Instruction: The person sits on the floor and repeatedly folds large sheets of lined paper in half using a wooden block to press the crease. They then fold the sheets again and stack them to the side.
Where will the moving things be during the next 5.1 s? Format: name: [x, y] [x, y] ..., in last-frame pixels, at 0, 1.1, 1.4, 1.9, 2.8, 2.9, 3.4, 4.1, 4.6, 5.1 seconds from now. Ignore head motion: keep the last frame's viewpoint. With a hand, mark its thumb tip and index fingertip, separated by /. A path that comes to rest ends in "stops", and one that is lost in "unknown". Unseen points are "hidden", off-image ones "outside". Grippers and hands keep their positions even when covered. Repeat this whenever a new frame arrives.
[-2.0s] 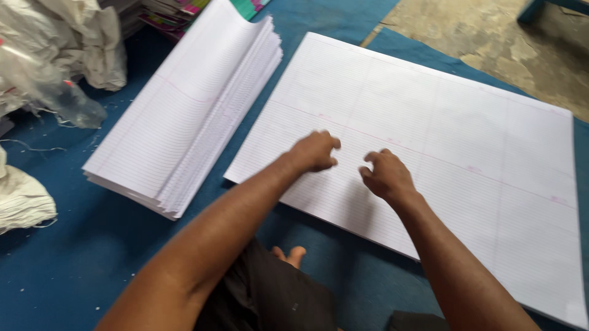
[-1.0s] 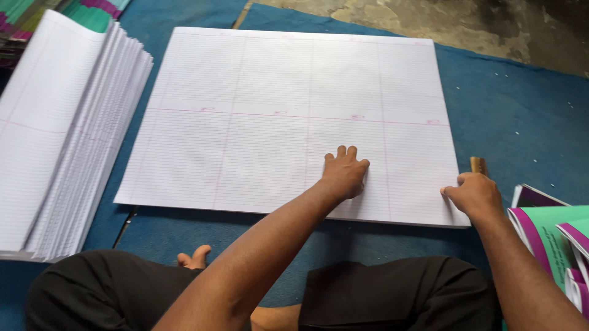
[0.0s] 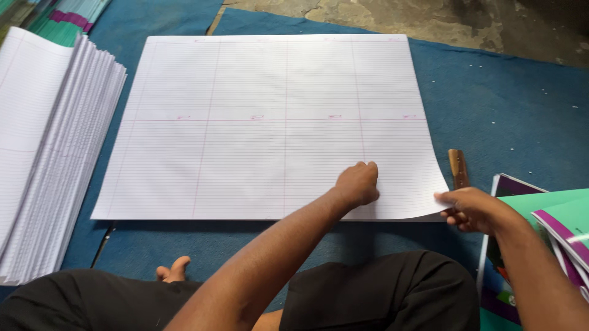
left hand: [371, 185]/[371, 176] [370, 102]/[382, 116] [367, 99]/[380, 110] [400, 107]/[380, 106] [401, 122]/[399, 104] [402, 110]/[401, 109] [405, 114]/[398, 110] [406, 112]/[400, 107] [406, 117]/[397, 109] [406, 122]/[394, 103]
right hand: [437, 196]/[440, 210] [416, 217]/[437, 221] [421, 219]/[444, 223] [420, 219]/[441, 225] [420, 219]/[439, 225] stops

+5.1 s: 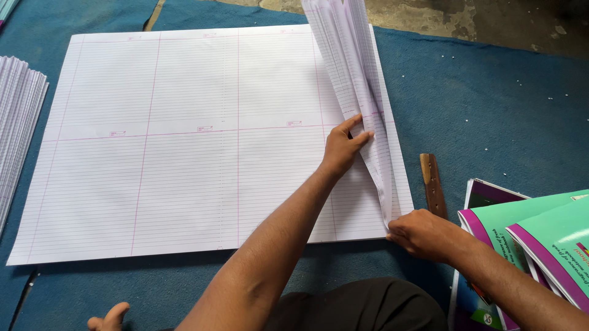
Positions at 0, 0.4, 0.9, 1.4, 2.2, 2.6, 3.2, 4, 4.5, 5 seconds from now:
bunch of large lined paper sheets: [241, 130] [241, 130] [241, 131] [241, 130] [238, 130] [238, 129] [238, 132] [252, 135] [215, 137] [161, 143]
left hand: [372, 133]/[360, 111] [369, 128]/[371, 122] [371, 129]/[371, 131] [369, 126]/[369, 132] [375, 126]/[345, 98] [368, 125]/[353, 109] [388, 121]/[374, 129] [224, 144]/[223, 149] [149, 160]/[145, 159] [84, 161]/[62, 156]
right hand: [387, 239]/[405, 244] [387, 238]/[405, 245] [387, 240]/[407, 245] [392, 246]/[419, 241] [391, 136]/[394, 143] [403, 161]/[405, 168] [374, 147]/[384, 158] [256, 163]/[271, 156] [245, 164]/[268, 128] [212, 160]/[233, 123]

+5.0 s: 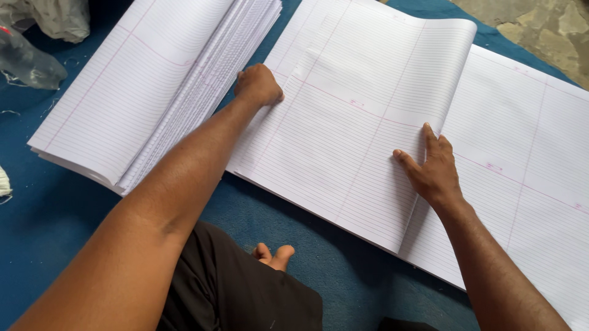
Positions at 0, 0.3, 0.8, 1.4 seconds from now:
bunch of large lined paper sheets: [354, 115] [336, 106] [329, 104] [328, 104]
left hand: [280, 99]/[264, 86] [261, 91]/[246, 79] [250, 86]/[240, 77] [246, 84]/[239, 81]
right hand: [396, 154]/[428, 128] [379, 147]/[413, 122] [369, 146]/[403, 121] [392, 135]/[418, 119]

